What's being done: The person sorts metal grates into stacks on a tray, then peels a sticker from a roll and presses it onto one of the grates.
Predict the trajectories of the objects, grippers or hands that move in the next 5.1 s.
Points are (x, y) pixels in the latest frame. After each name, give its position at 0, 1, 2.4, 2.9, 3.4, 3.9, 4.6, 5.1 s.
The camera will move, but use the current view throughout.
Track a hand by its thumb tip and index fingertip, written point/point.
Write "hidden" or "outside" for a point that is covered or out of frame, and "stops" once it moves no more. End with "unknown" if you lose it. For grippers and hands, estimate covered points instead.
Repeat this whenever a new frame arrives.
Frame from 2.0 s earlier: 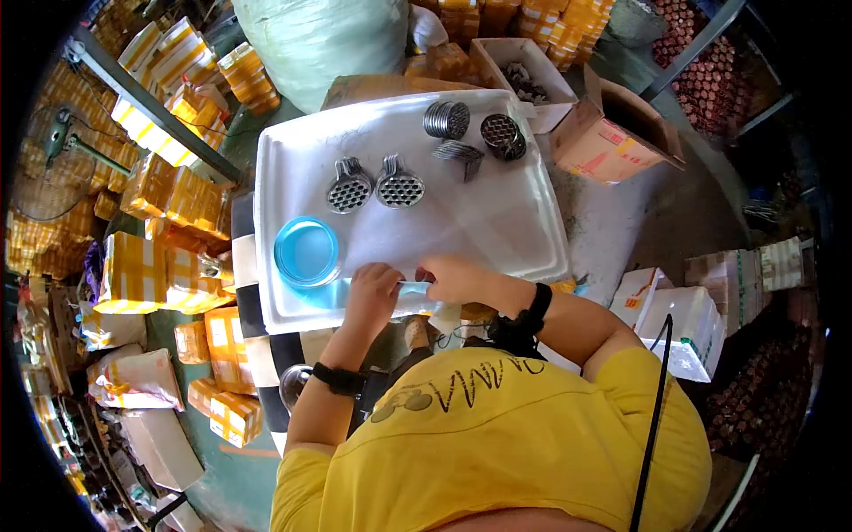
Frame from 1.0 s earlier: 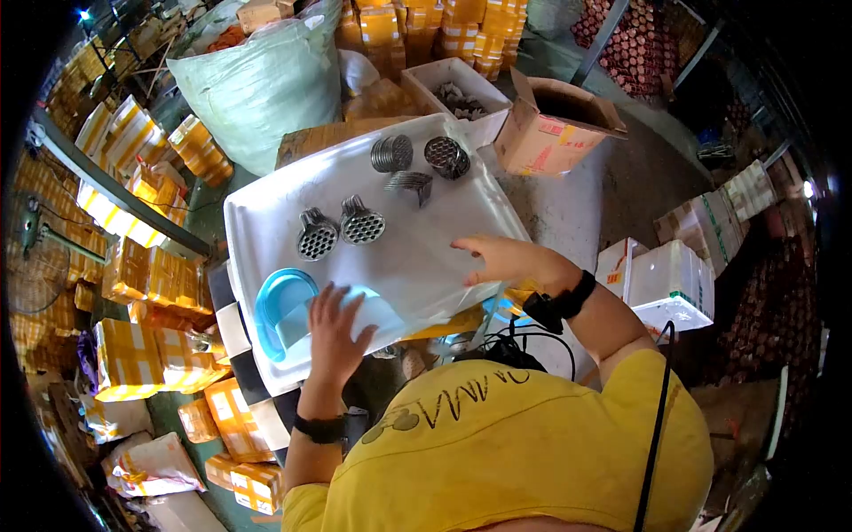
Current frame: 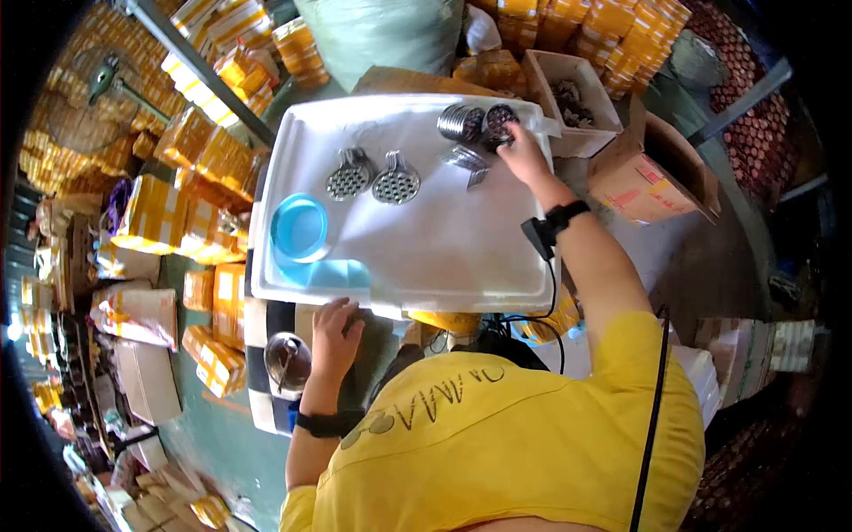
blue-backed sticker roll strip: (339, 275) (324, 263) (374, 269) (306, 279) stops
round perforated metal grate: (346, 181) (346, 181) (346, 181) (346, 181) (341, 175) (377, 192) (389, 282) (381, 279)
white sticker label: hidden hidden (509, 227) (522, 238) (511, 218) (515, 214) (401, 224) (396, 235)
left hand: (357, 324)/(352, 307) (233, 251)/(271, 219) (371, 245)/(355, 244) (402, 194)/(374, 183) (390, 182)/(372, 171) (358, 201)/(372, 177) (384, 263)/(400, 248) (383, 257)/(397, 237)
right hand: (500, 145)/(506, 127) (386, 304)/(377, 304) (505, 228)/(508, 219) (539, 254)/(539, 248) (526, 239)/(531, 228) (527, 224)/(518, 212) (431, 223)/(420, 215) (426, 228)/(411, 220)

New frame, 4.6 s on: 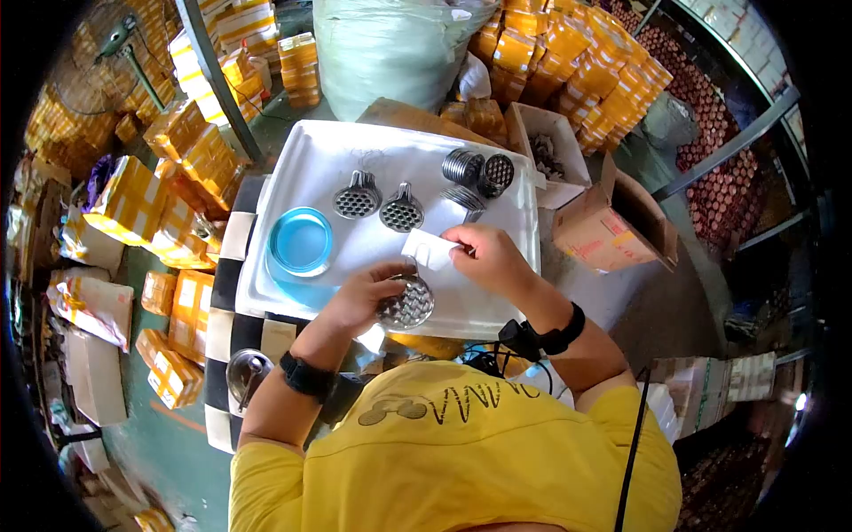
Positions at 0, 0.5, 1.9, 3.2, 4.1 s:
round perforated metal grate: (406, 302) (406, 297) (414, 291) (417, 283) (419, 278)
white sticker label: (429, 249) (435, 256) (421, 239) (425, 225) (429, 226)
left hand: (405, 283)/(417, 271) (411, 276)/(421, 260) (407, 266)/(419, 255) (402, 248)/(412, 248) (401, 251)/(409, 244)
right hand: (458, 250)/(447, 242) (461, 253)/(446, 244) (422, 240)/(418, 232) (413, 247)/(409, 216) (423, 228)/(427, 227)

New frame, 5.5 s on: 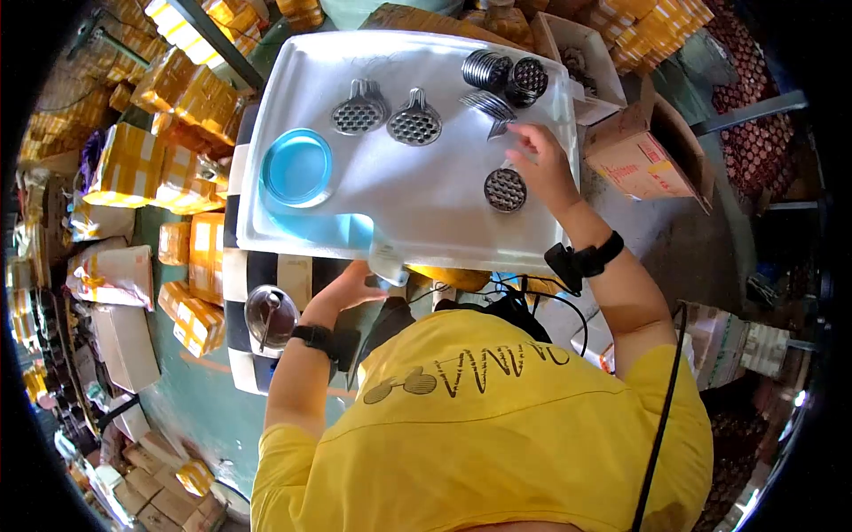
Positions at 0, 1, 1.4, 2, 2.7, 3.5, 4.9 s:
blue-backed sticker roll strip: (349, 235) (406, 234) (397, 236) (309, 220) stops
round perforated metal grate: (355, 116) (355, 116) (355, 116) (356, 114) (420, 103) (416, 239) (439, 269)
white sticker label: hidden (395, 210) (521, 159) (564, 177) (560, 149) (471, 179) (476, 205)
left hand: (386, 295)/(383, 255) (367, 196)/(394, 193) (395, 218)/(374, 232) (428, 111)/(405, 90) (400, 72)/(396, 73) (431, 212)/(437, 203) (457, 234)/(471, 231)
right hand: (511, 155)/(512, 128) (423, 212)/(415, 203) (566, 172)/(559, 160) (578, 192)/(586, 184) (573, 178)/(568, 164) (498, 188)/(479, 169) (494, 241)/(483, 240)

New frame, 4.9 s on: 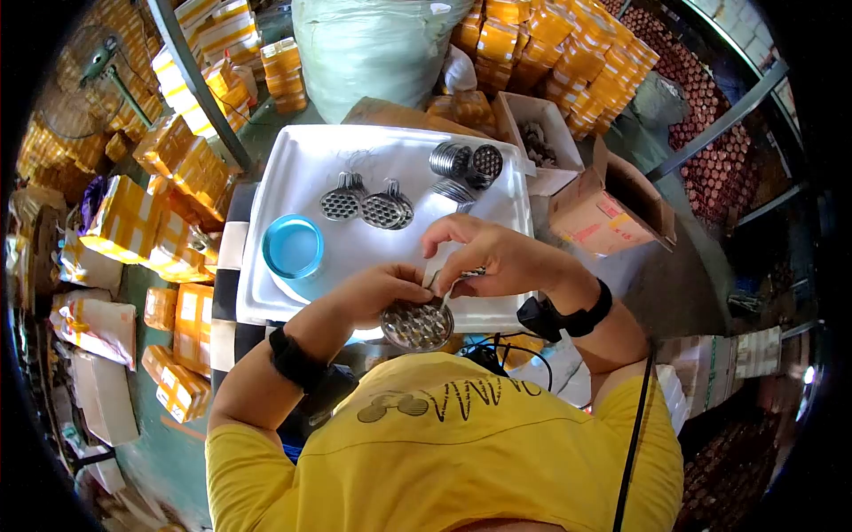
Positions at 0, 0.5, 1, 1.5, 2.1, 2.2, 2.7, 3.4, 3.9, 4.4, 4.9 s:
blue-backed sticker roll strip: (310, 286) (310, 286) (310, 286) (310, 286) (310, 286) (310, 286) (310, 286) (310, 286) (310, 286) (310, 286) (367, 318)
round perforated metal grate: (417, 322) (426, 294) (421, 296) (419, 295) (423, 292) (425, 291) (423, 289) (421, 300) (433, 294) (450, 298) (479, 268)
white sticker label: (441, 266) (421, 246) (414, 245) (412, 239) (425, 234) (426, 235) (429, 231) (420, 246) (438, 253) (444, 261) (473, 243)
left hand: (429, 293)/(440, 291) (403, 264)/(420, 256) (395, 269)/(416, 257) (405, 261)/(417, 258) (409, 257)/(418, 259) (410, 258)/(419, 257) (411, 252)/(412, 254) (413, 257)/(410, 258) (423, 246)/(422, 245) (436, 262)/(432, 258) (366, 320)/(354, 313)
right hand: (456, 292)/(446, 290) (431, 250)/(437, 236) (425, 247)/(431, 236) (424, 245)/(425, 232) (419, 246)/(422, 233) (421, 244)/(423, 232) (426, 240)/(433, 237) (424, 253)/(427, 249) (436, 244)/(438, 241) (449, 251)/(449, 243) (480, 238)/(480, 226)

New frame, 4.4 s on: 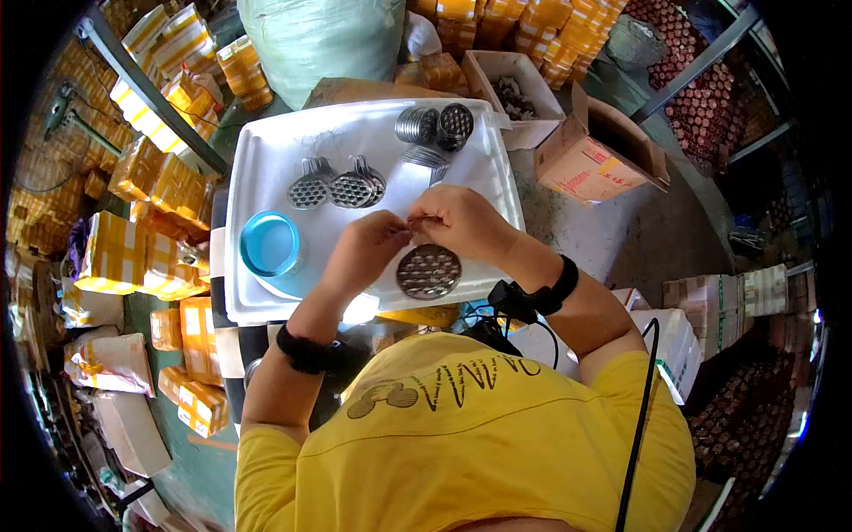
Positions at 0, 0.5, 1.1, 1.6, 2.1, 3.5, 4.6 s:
blue-backed sticker roll strip: (290, 285) (351, 303) (346, 281) (352, 282) (362, 267) (286, 287) (286, 287)
round perforated metal grate: (429, 271) (461, 233) (461, 242) stops
round perforated metal grate: (307, 193) (307, 193) (307, 193) (307, 193) (307, 193) (308, 190) (337, 172)
white sticker label: (415, 233) (450, 208) (463, 213) (463, 213) (463, 213) hidden hidden
white sticker label: hidden hidden (337, 261) (345, 259) (361, 243) (469, 213) (463, 200)
left hand: (407, 235)/(403, 232) (350, 305)/(338, 300) (331, 258)/(350, 260) (328, 249)/(346, 250) (341, 232)/(363, 234) (343, 185)/(335, 179) (325, 159)/(321, 158)
right hand: (419, 222)/(417, 213) (456, 202)/(455, 189) (353, 266)/(351, 247) (360, 259)/(358, 253) (375, 259)/(373, 238) (485, 219)/(484, 209) (481, 202)/(478, 196)

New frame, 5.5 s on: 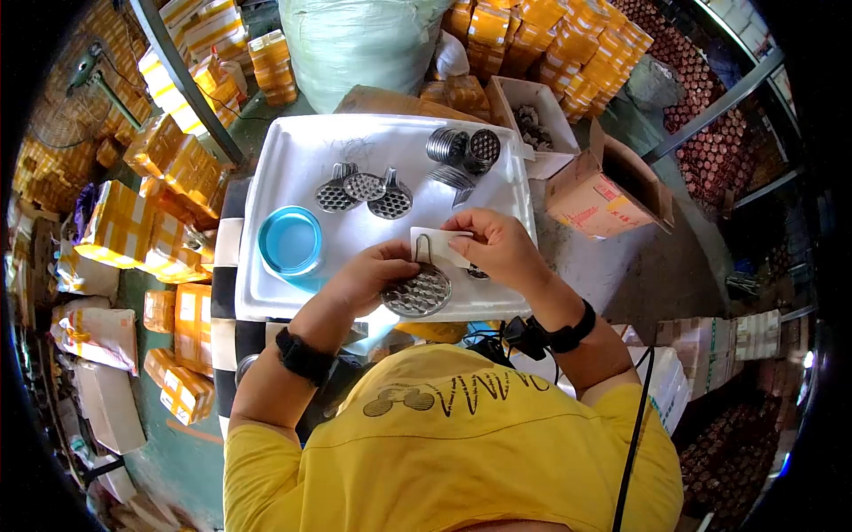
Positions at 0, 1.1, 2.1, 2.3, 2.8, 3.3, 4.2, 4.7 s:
round perforated metal grate: (417, 290) (413, 304) (430, 291) (429, 291) (425, 292) (428, 290) (435, 295) (425, 296)
white sticker label: (441, 247) (443, 263) (427, 244) (425, 244) (419, 238) (425, 233) (416, 238) (419, 247)
left hand: (415, 265)/(428, 257) (417, 275)/(428, 268) (408, 268)/(426, 259) (406, 269)/(426, 261) (412, 258)/(421, 255) (412, 257)/(420, 254) (429, 253)/(424, 250) (415, 231)/(413, 240)
right hand: (452, 242)/(446, 230) (478, 235)/(465, 200) (434, 248)/(444, 233) (433, 246)/(443, 234) (430, 245)/(431, 228) (422, 245)/(423, 228) (425, 233)/(431, 235) (430, 261)/(431, 259)

